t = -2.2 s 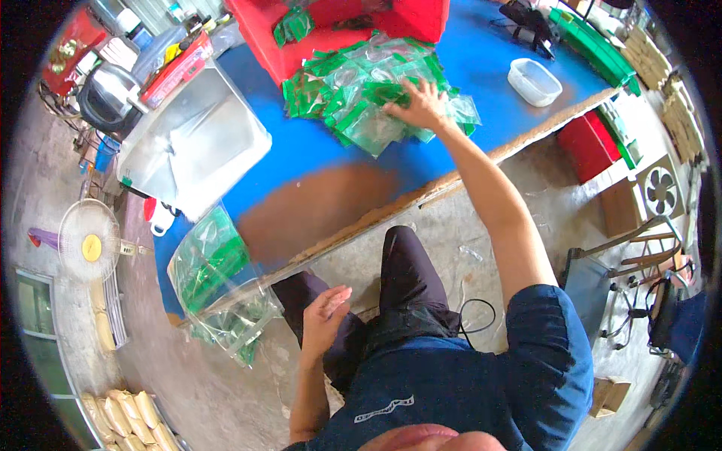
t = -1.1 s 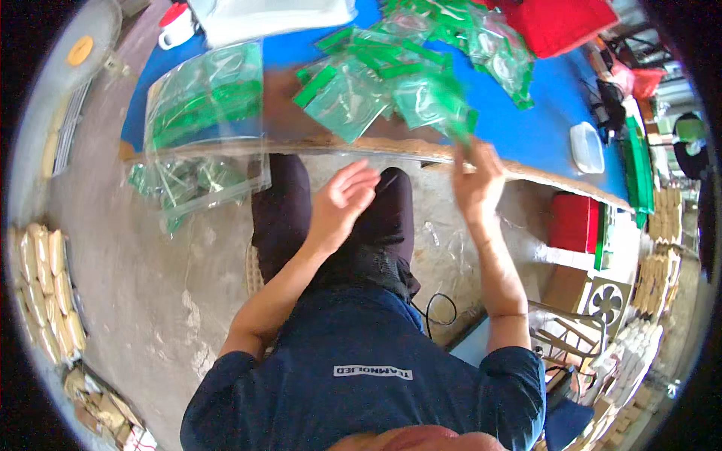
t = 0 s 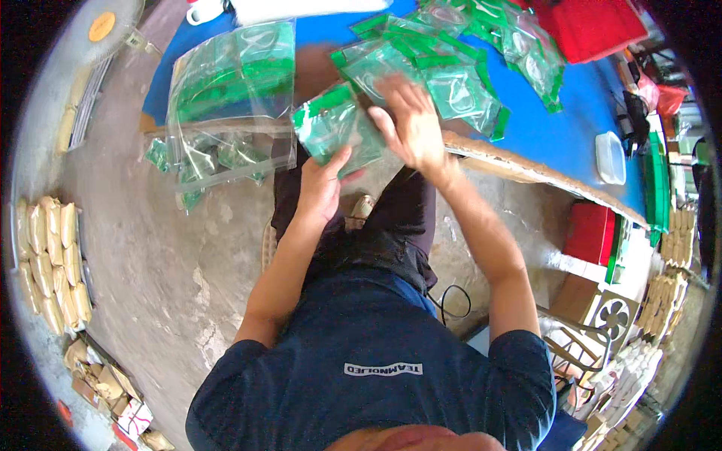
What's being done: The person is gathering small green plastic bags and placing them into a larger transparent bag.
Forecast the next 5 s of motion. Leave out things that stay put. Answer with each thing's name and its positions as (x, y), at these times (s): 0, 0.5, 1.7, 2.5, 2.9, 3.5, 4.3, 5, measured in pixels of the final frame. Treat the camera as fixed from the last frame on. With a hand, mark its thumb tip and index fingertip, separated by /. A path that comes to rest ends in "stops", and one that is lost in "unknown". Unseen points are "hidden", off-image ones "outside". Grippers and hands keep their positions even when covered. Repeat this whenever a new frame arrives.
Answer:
stack of small green plastic bags: (336, 130) (318, 138) (328, 134) (348, 133) (344, 127) (319, 132) (304, 135) (311, 132)
left hand: (347, 148)/(346, 137) (327, 161)/(321, 144) (339, 157)/(337, 140) (349, 159)/(348, 141) (345, 156)/(344, 138) (324, 160)/(319, 135) (305, 169)/(300, 139) (314, 159)/(312, 130)
right hand: (375, 111)/(381, 89) (384, 102)/(395, 79) (380, 88)/(375, 65) (441, 109)/(462, 95) (422, 109)/(442, 93) (388, 130)/(365, 108) (362, 102)/(369, 113) (359, 117)/(357, 117)

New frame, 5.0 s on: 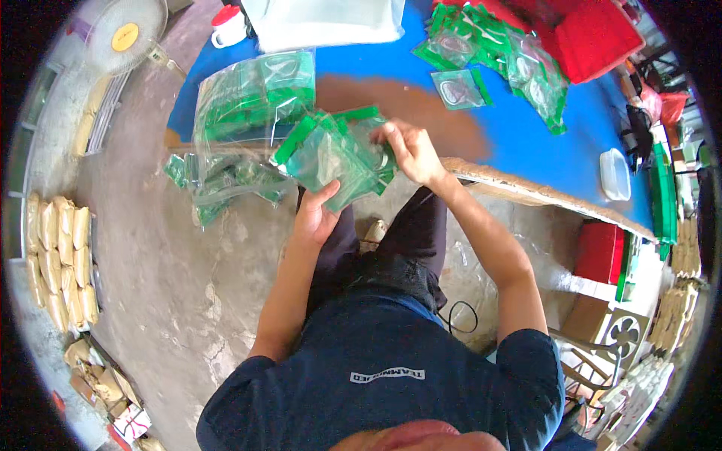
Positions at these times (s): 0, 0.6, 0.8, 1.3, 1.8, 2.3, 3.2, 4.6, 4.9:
stack of small green plastic bags: (333, 158) (338, 162) (333, 162) (354, 160) (361, 177) (360, 152) (329, 182) (395, 105) (391, 116)
left hand: (336, 183)/(334, 156) (338, 189)/(332, 161) (334, 192)/(332, 165) (352, 192)/(356, 167) (355, 206)/(356, 182) (354, 181)/(361, 163) (324, 216)/(329, 189) (404, 142)/(406, 114) (396, 150)/(385, 123)
right hand: (378, 145)/(376, 145) (400, 176)/(385, 149) (426, 159)/(420, 133) (435, 101)/(456, 89) (437, 70)/(446, 56) (411, 139)/(401, 123) (424, 170)/(416, 147) (408, 149)/(422, 102) (503, 43)/(530, 46)

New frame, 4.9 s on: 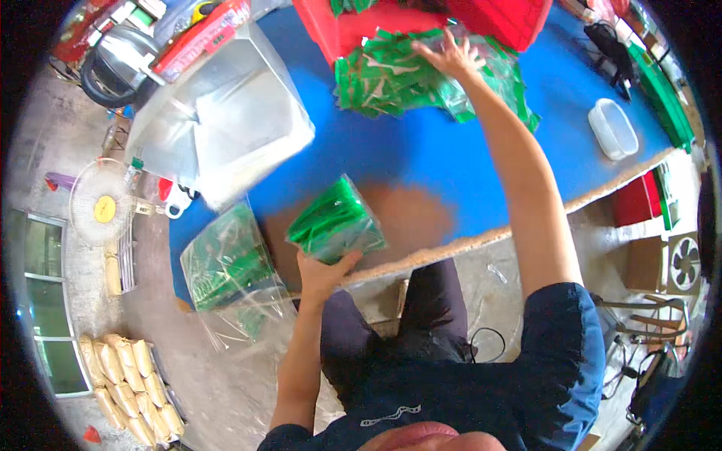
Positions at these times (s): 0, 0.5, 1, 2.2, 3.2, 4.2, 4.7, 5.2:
stack of small green plastic bags: (335, 222) (307, 212) (324, 295) (312, 293) (334, 274) (335, 275) (328, 283) (333, 231)
loose pile of small green plastic bags: (429, 77) (419, 109) (423, 118) stops
left hand: (355, 254)/(334, 231) (332, 233)/(312, 216) (334, 326)/(336, 293) (324, 331)/(316, 293) (345, 308)/(340, 275) (339, 319)/(342, 280) (349, 312)/(344, 280) (333, 260)/(307, 209)
right hand: (412, 54)/(442, 35) (376, 152)/(391, 98) (377, 267)/(367, 241) (352, 261)/(338, 216) (385, 201)/(379, 180) (405, 226)/(415, 192) (347, 299)/(359, 232) (348, 259)/(345, 192)

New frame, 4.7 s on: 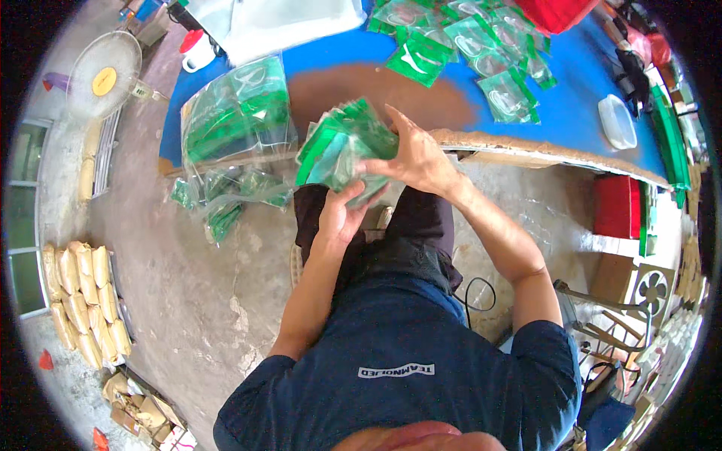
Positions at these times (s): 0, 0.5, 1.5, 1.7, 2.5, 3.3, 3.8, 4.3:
large transparent bag with green packets: (237, 122) (237, 122) (237, 122) (237, 122) (237, 122) (240, 125) (257, 120) (262, 113)
stack of small green plastic bags: (344, 147) (367, 96) (349, 93) (347, 92) (367, 209) (367, 82) (411, 57) (329, 99)
left hand: (356, 183)/(356, 156) (361, 118)/(344, 74) (328, 77)/(327, 68) (349, 115)/(340, 81) (350, 234)/(352, 158) (224, 171)/(220, 141) (290, 142)/(287, 134) (274, 111)/(270, 109)
right hand: (364, 161)/(390, 105) (372, 128)/(389, 66) (359, 126)/(388, 68) (357, 134)/(376, 78) (400, 209)/(375, 193) (370, 109)/(406, 66) (435, 71)/(427, 56) (325, 92)/(322, 89)

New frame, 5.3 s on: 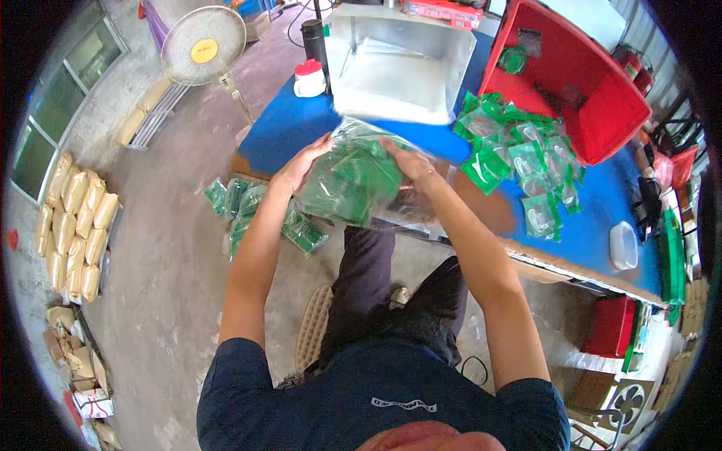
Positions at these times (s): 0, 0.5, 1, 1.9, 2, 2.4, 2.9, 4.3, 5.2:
large transparent bag with green packets: (355, 177) (367, 164) (364, 169) (387, 174) (389, 174) (385, 173) (390, 170) (395, 179) (414, 181)
left hand: (331, 143)/(337, 137) (325, 121)/(345, 120) (325, 124)/(341, 122) (384, 146)/(386, 125) (383, 142)/(384, 122) (398, 139)/(395, 120) (412, 146)/(405, 116) (347, 257)/(340, 251) (375, 157)/(350, 126)
right hand: (381, 144)/(386, 152) (390, 154)/(406, 141) (382, 186)/(404, 155) (406, 233)/(410, 216) (415, 225)/(429, 203) (391, 191)/(417, 163) (396, 187)/(427, 165) (363, 234)/(360, 213) (548, 341)/(544, 335)

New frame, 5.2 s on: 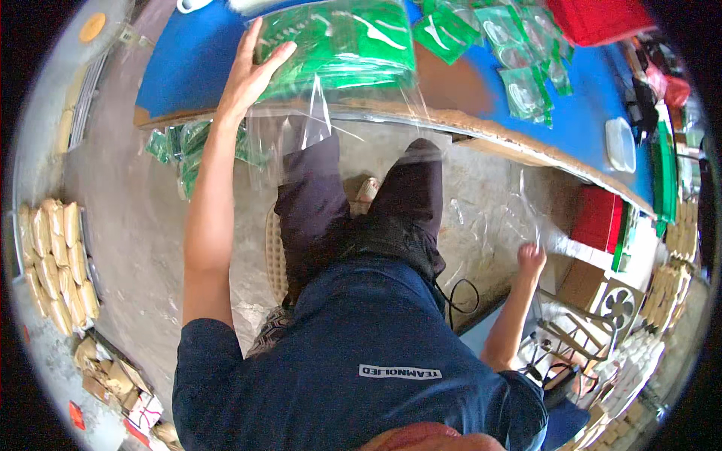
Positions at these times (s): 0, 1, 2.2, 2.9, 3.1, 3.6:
large transparent bag with green packets: (335, 65) (311, 57) (296, 44) (298, 107) (293, 122) (291, 135)
left hand: (270, 54)/(234, 30) (199, 86)/(204, 78) (168, 47)/(181, 46) (202, 127)/(207, 138) (218, 115)/(197, 114) (236, 150)/(258, 134)
right hand: (530, 225)/(525, 219) (421, 43)/(420, 36) outside (390, 74)/(403, 77) (347, 61)/(387, 34) (287, 89)/(306, 41)

